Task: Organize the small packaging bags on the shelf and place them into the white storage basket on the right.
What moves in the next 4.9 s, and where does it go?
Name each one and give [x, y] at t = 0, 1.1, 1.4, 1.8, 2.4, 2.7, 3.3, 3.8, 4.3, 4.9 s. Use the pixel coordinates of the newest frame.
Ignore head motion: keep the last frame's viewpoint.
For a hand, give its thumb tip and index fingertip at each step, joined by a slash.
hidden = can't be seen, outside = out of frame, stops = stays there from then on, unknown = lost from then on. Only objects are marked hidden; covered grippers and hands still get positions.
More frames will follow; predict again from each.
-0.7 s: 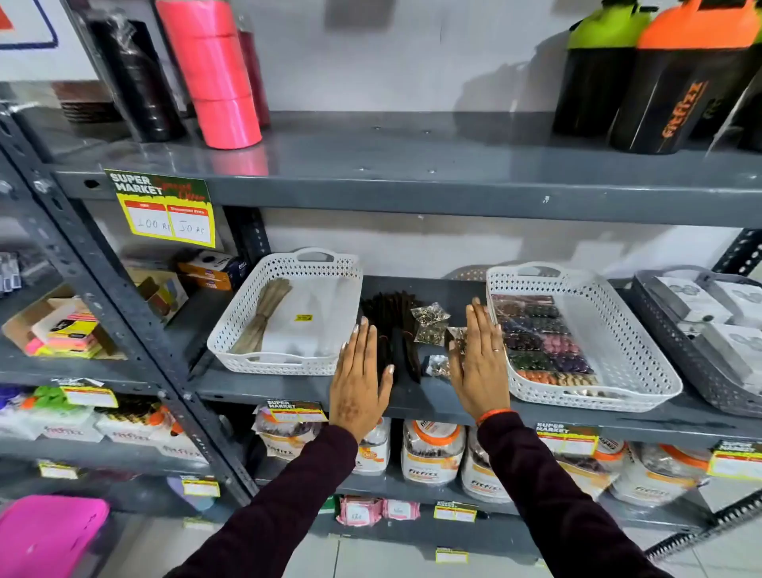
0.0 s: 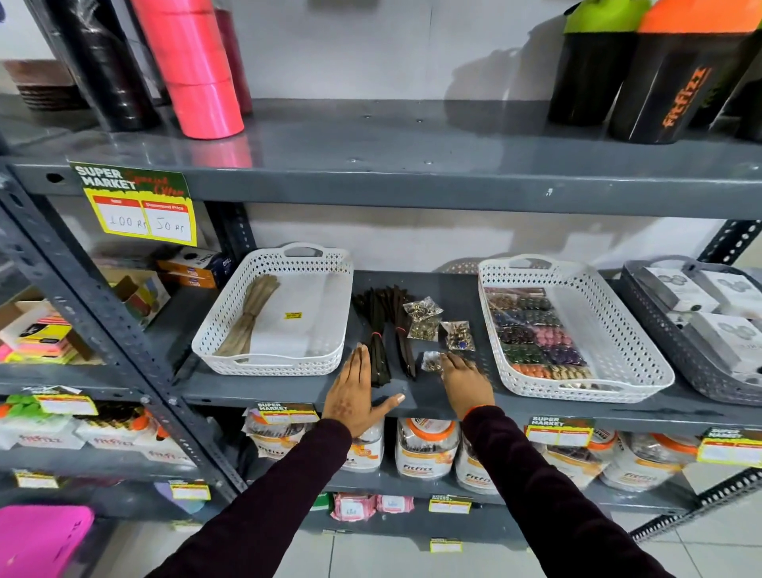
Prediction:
small clear bag of metal pieces: [423, 310] [423, 310] [423, 310] [422, 306] [491, 321] [521, 360] [526, 366] stops
small clear bag of gold pieces: [424, 329] [424, 329] [424, 329] [424, 329] [424, 329] [424, 329] [424, 329] [424, 329] [433, 334] [432, 368]
small clear bag of silver pieces: [433, 361] [433, 361] [433, 361] [433, 361] [433, 361] [433, 361] [463, 344] [558, 368] [564, 370] [564, 370]
left hand: [401, 395]/[362, 347] [401, 399]/[359, 352] [400, 398]/[360, 350] [400, 400]/[359, 349] [400, 398]/[359, 351] [400, 398]/[359, 353] [400, 408]/[360, 351] [398, 418]/[363, 351] [381, 411]/[360, 348] [392, 414]/[362, 349]
right hand: [449, 376]/[445, 350] [449, 338]/[449, 333] [464, 333]/[464, 320] [432, 322]/[416, 303] [515, 334]/[510, 336] [530, 360]/[526, 361] [477, 362]/[459, 341] [569, 358]/[554, 361] [443, 350]/[427, 332] [450, 369]/[443, 364]

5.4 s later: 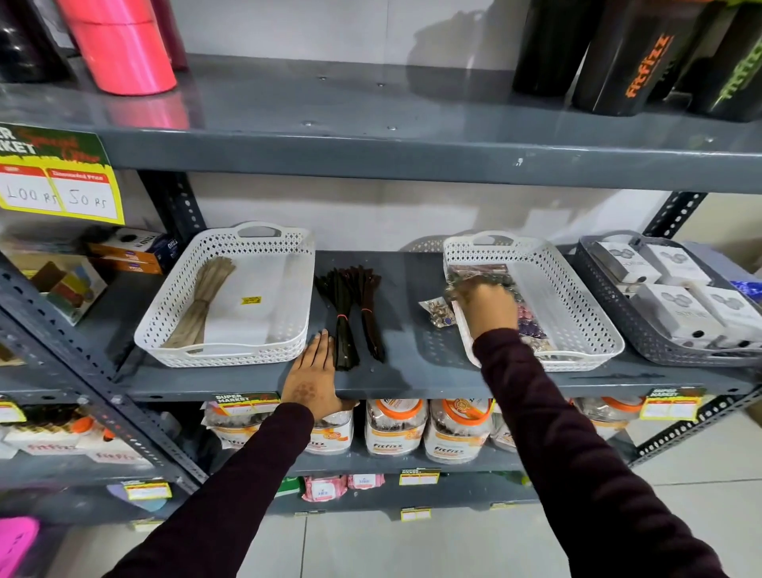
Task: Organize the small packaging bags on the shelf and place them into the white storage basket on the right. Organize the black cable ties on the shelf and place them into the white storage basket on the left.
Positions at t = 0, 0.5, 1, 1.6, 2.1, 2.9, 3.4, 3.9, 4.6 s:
small clear bag of mixed beads: [437, 311] [437, 311] [412, 329] [510, 320] hidden hidden hidden hidden hidden
brownish-black cable tie bundle: [368, 312] [368, 312] [368, 312] [368, 312] [368, 312] [340, 252] [241, 298] [221, 300] [221, 300]
black cable tie bundle: [342, 317] [342, 317] [342, 317] [342, 317] [342, 317] [342, 317] [342, 317] [330, 299] [286, 264]
left hand: [358, 397]/[327, 333] [359, 395]/[327, 333] [363, 398]/[327, 333] [363, 398]/[327, 334] [331, 401]/[317, 347] [223, 331]/[205, 329] stops
right hand: [465, 292]/[469, 296] [444, 293]/[440, 295] [418, 343]/[423, 326] [521, 317]/[519, 321] [391, 301]/[389, 302] [330, 250]/[337, 253] [248, 302]/[255, 292] [322, 276]/[332, 266] [276, 269]/[285, 240]

